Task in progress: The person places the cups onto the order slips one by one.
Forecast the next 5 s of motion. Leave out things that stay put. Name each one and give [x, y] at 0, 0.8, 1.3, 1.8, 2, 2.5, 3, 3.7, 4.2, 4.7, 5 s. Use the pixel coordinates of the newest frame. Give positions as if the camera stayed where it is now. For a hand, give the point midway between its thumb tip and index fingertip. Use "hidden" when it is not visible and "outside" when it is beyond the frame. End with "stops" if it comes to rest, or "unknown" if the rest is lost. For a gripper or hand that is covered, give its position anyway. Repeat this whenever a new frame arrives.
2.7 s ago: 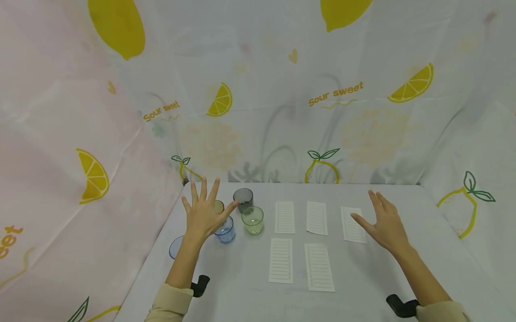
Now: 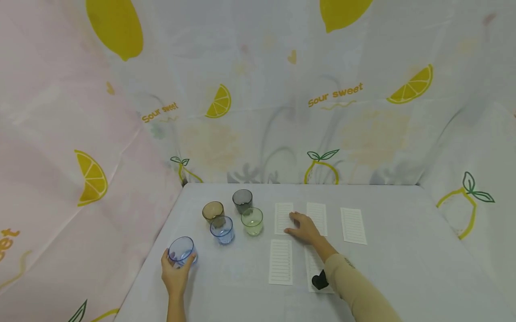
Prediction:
blue glass cup: [182, 252] [183, 252] [183, 251] [178, 249] [175, 242] [196, 213] [227, 192] [252, 188] [265, 188] [273, 191] [277, 194]
left hand: [174, 253] [174, 253] [173, 253] [170, 251] [168, 244] [188, 214] [221, 193] [245, 187] [258, 186] [268, 189] [271, 191]

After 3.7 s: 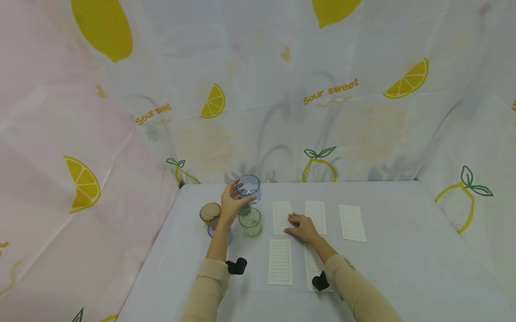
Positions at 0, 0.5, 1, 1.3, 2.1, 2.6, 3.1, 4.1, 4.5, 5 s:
blue glass cup: [248, 189] [262, 188] [270, 191] [275, 194] [281, 201] stops
left hand: [242, 188] [255, 186] [265, 189] [269, 191] [276, 199] [276, 202] [276, 202] [252, 196] [237, 206] [240, 208]
right hand: [282, 224] [282, 224] [282, 224] [282, 224] [282, 224] [282, 224] [282, 224] [282, 224] [296, 217] [318, 228]

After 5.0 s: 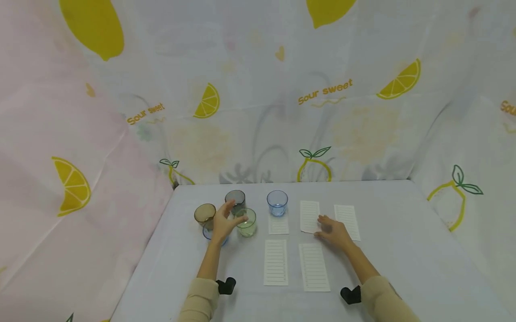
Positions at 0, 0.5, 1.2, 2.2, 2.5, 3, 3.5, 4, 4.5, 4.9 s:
blue glass cup: [215, 234] [215, 234] [215, 234] [215, 234] [215, 234] [215, 234] [215, 232] [215, 232] [214, 231] [216, 221]
left hand: [235, 209] [231, 210] [192, 225] [187, 242] [193, 242] [202, 240] [205, 237] [207, 233] [206, 231] [208, 222]

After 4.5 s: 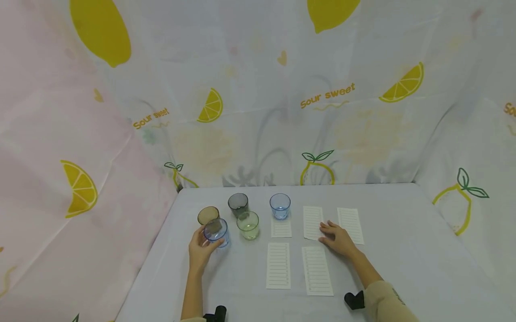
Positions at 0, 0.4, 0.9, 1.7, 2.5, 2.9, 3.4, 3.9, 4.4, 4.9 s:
blue glass cup: [217, 233] [219, 223] [232, 210] [261, 197] [286, 189] [296, 186] [306, 188] [313, 196] [319, 206] [317, 209]
left hand: [209, 233] [211, 225] [224, 212] [253, 197] [279, 188] [289, 184] [298, 186] [306, 194] [312, 204] [311, 206]

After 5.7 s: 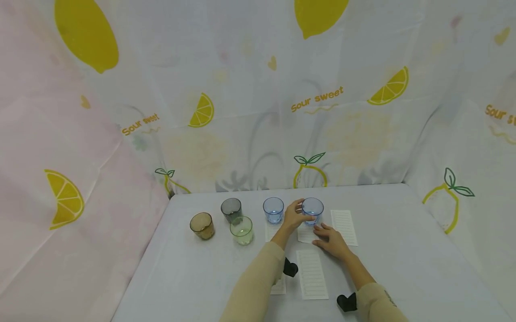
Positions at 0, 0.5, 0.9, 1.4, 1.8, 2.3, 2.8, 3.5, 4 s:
left hand: [306, 209] [306, 209] [304, 209] [296, 212] [275, 219] [231, 224] [192, 228] stops
right hand: [310, 237] [310, 236] [310, 237] [310, 236] [310, 237] [318, 238] [348, 239] [350, 241] [352, 247]

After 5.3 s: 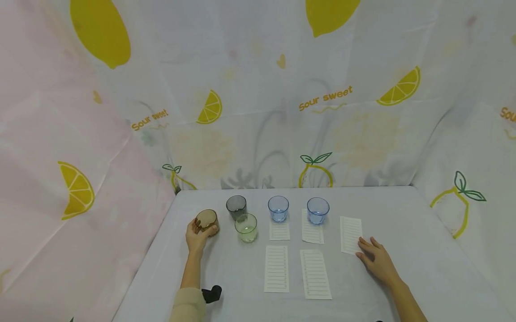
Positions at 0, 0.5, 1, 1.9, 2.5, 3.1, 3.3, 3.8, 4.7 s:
amber glass cup: [208, 222] [204, 218] [208, 214] [215, 208] [224, 207] [235, 204] [238, 204] [245, 204] [257, 201]
left hand: [199, 223] [195, 219] [197, 214] [205, 209] [215, 207] [225, 205] [228, 205] [236, 204] [248, 201]

